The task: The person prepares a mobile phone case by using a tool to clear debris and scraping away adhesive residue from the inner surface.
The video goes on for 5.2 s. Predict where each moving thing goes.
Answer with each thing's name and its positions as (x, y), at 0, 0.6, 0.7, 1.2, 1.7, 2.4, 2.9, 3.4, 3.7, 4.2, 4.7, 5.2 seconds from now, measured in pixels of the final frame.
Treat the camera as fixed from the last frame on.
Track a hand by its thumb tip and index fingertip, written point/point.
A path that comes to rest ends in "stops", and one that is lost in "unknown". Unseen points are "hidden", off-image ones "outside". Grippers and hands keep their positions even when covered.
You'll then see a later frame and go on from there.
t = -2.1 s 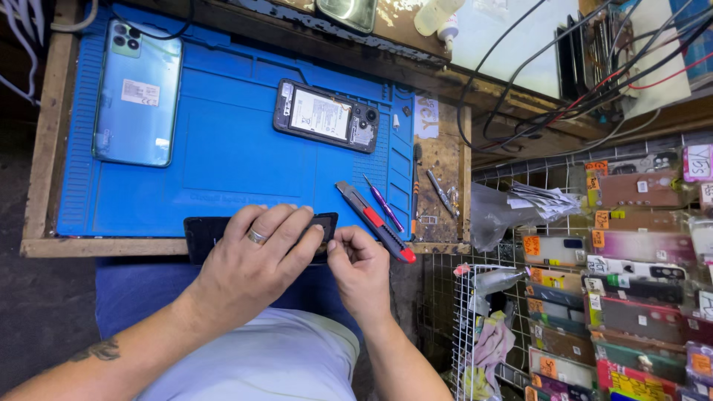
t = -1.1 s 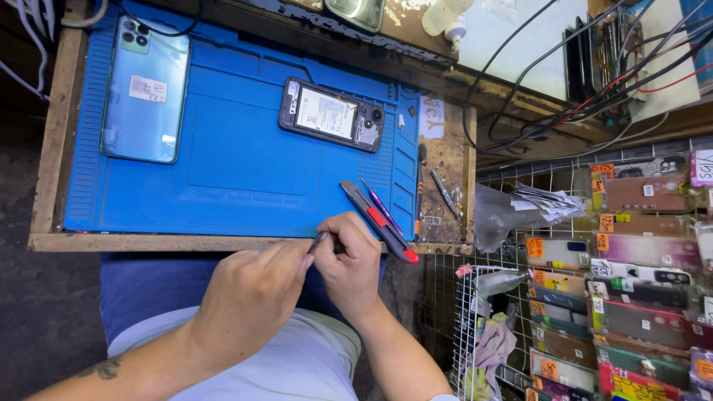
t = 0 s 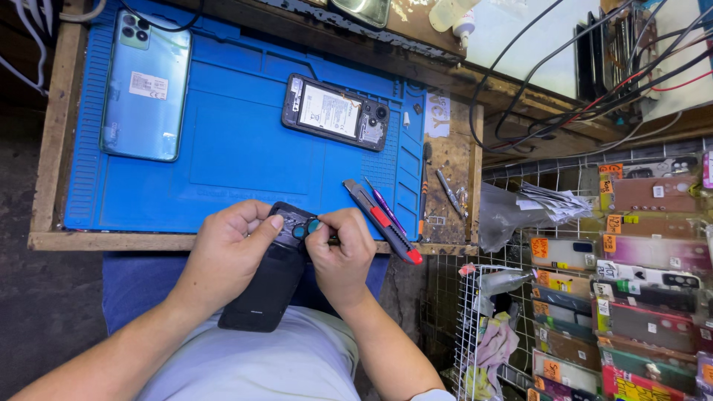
black phone back cover: (269, 267) (272, 270) (270, 262) (272, 262) (261, 250) (253, 244) stops
left hand: (280, 220)/(288, 223) (282, 223)/(292, 223) (274, 215)/(280, 219) (273, 221)/(279, 222) (260, 207)/(270, 210) (257, 199)/(265, 200) (257, 200)/(264, 201) (265, 207)/(270, 206) (268, 212)/(273, 209) (261, 205)/(267, 207) stops
right hand: (322, 223)/(324, 220) (332, 231)/(332, 229) (343, 228)/(343, 227) (347, 220)/(338, 216) (331, 222)/(333, 209) (353, 206)/(360, 192) (347, 189)/(349, 182) (300, 206)/(301, 201) (299, 209)/(308, 212) (343, 197)/(345, 197) (291, 212)/(293, 200) (291, 209)/(295, 207)

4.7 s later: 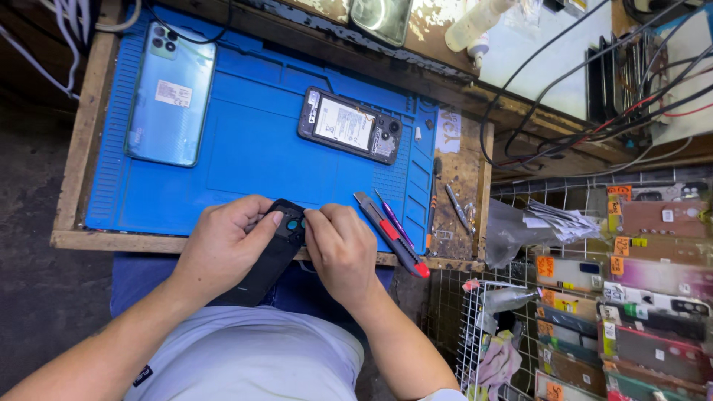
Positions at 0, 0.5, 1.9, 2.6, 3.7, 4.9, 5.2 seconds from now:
black phone back cover: (265, 255) (265, 255) (269, 252) (268, 250) (281, 263) (268, 228) (280, 233)
left hand: (279, 216)/(284, 215) (279, 214)/(282, 214) (275, 204)/(274, 210) (270, 209)/(282, 210) (288, 227)/(290, 224) (273, 186)/(285, 186) (289, 194)/(297, 194)
right hand: (305, 221)/(308, 210) (304, 218)/(309, 216) (289, 281)/(294, 278) (347, 292)/(340, 289) (316, 236)/(321, 234) (370, 282)/(380, 286) (406, 312)/(399, 298)

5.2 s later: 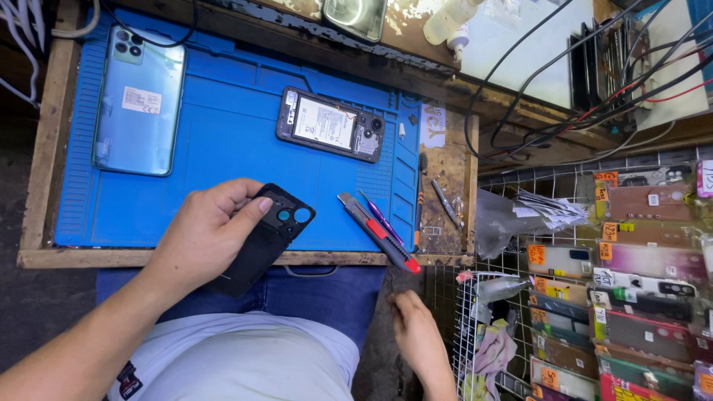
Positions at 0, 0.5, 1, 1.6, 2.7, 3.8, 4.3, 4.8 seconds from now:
black phone back cover: (261, 241) (282, 269) (292, 265) (284, 263) (283, 262) (262, 269) stops
left hand: (267, 201)/(277, 200) (288, 251)/(289, 240) (297, 259)/(297, 248) (288, 245)/(287, 239) (286, 246)/(281, 248) (270, 223)/(278, 226) stops
right hand: (397, 311)/(389, 297) (323, 249)/(319, 242) (321, 248)/(320, 248) (319, 240)/(317, 236) (311, 235)/(312, 233) (322, 229)/(319, 228) (335, 240)/(333, 238) (327, 273)/(325, 272)

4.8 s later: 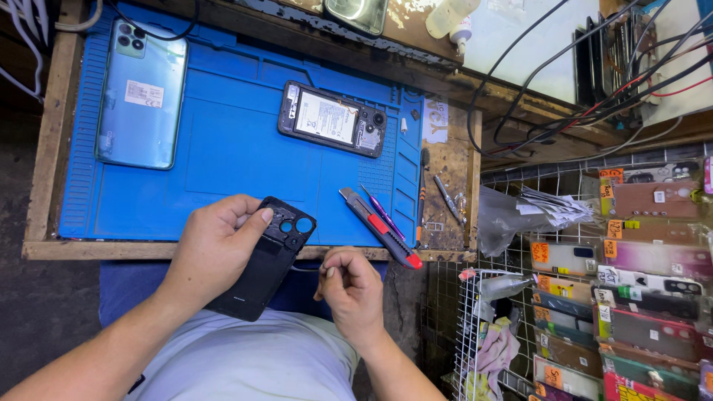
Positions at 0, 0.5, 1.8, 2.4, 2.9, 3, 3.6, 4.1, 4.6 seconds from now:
black phone back cover: (262, 261) (255, 248) (292, 245) (279, 268) (273, 263) (272, 263) (266, 255) (277, 263) (285, 268)
left hand: (269, 213)/(277, 216) (260, 202)/(265, 210) (287, 251)/(287, 238) (284, 230)/(287, 227) (269, 217)/(275, 222) (268, 214)/(275, 221) (257, 199)/(263, 209) (276, 223)/(277, 218) (285, 237)/(287, 232)
right hand: (328, 267)/(326, 266) (293, 313)/(290, 312) (319, 223)/(317, 222) (303, 217)/(309, 215) (300, 216)/(305, 215) (300, 219)/(305, 216) (311, 234)/(310, 233) (299, 219)/(299, 215) (301, 223)/(305, 224)

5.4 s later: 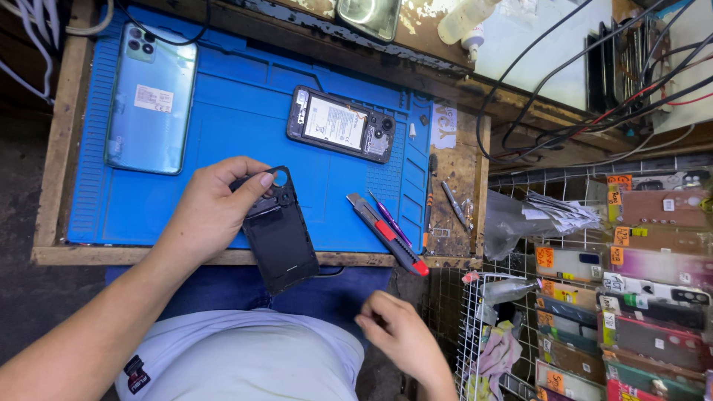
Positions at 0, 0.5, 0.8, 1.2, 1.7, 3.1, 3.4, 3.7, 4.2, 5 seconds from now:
black phone back cover: (276, 231) (282, 227) (284, 230) (283, 228) (288, 231) (292, 223) stops
grey and red utility knife: (387, 233) (387, 233) (387, 233) (389, 231) (380, 239) (361, 289) (360, 290) (363, 292) (366, 287) (361, 293)
left hand: (271, 180)/(276, 178) (272, 189)/(266, 169) (274, 193)/(264, 164) (297, 293)/(290, 229) (285, 292)/(297, 231) (281, 288)/(300, 251) (283, 288)/(297, 252) (282, 287)/(300, 251) (280, 287)/(296, 254) (278, 288)/(295, 255)
right hand: (362, 322)/(373, 320) (399, 309)/(390, 293) (381, 266)/(383, 252) (372, 232)/(371, 205) (370, 237)/(378, 206) (336, 303)/(315, 270) (334, 302)/(315, 269) (334, 301)/(317, 267) (338, 288)/(324, 259) (333, 301)/(320, 268)

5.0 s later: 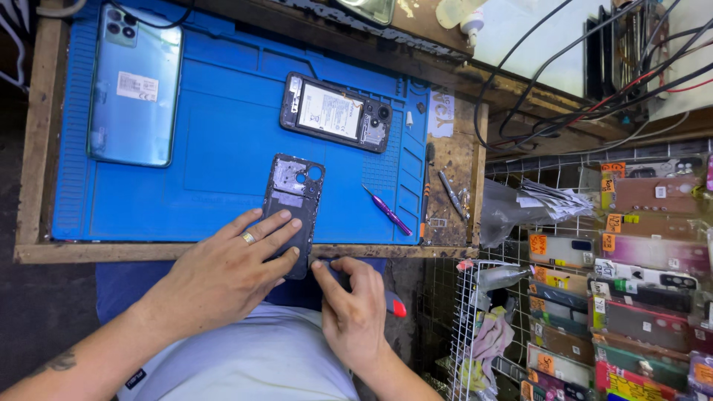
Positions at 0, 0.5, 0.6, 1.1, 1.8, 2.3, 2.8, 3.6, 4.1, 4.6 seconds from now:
black phone back cover: (290, 216) (290, 215) (291, 217) (290, 215) (288, 222) (285, 233) (287, 242) (289, 247) (288, 247) (286, 258)
grey and red utility knife: (359, 285) (359, 282) (362, 278) (360, 283) (386, 223) stops
purple tweezers: (388, 211) (388, 211) (388, 211) (388, 211) (407, 216) (391, 202) stops
left hand: (275, 283)/(292, 249) (276, 284)/(291, 250) (274, 284)/(291, 250) (274, 282)/(291, 248) (269, 290)/(289, 257) (267, 289)/(291, 261) (263, 304)/(286, 279) (264, 302)/(286, 279) (272, 322)/(288, 283) (291, 240)/(289, 234)
right hand: (331, 295)/(317, 262) (330, 290)/(315, 255) (336, 282)/(322, 250) (330, 289)/(316, 257) (352, 230)/(354, 205) (307, 266)/(311, 257) (346, 278)/(352, 283) (326, 223)/(324, 217) (318, 219)/(315, 224) (313, 231)/(305, 231)

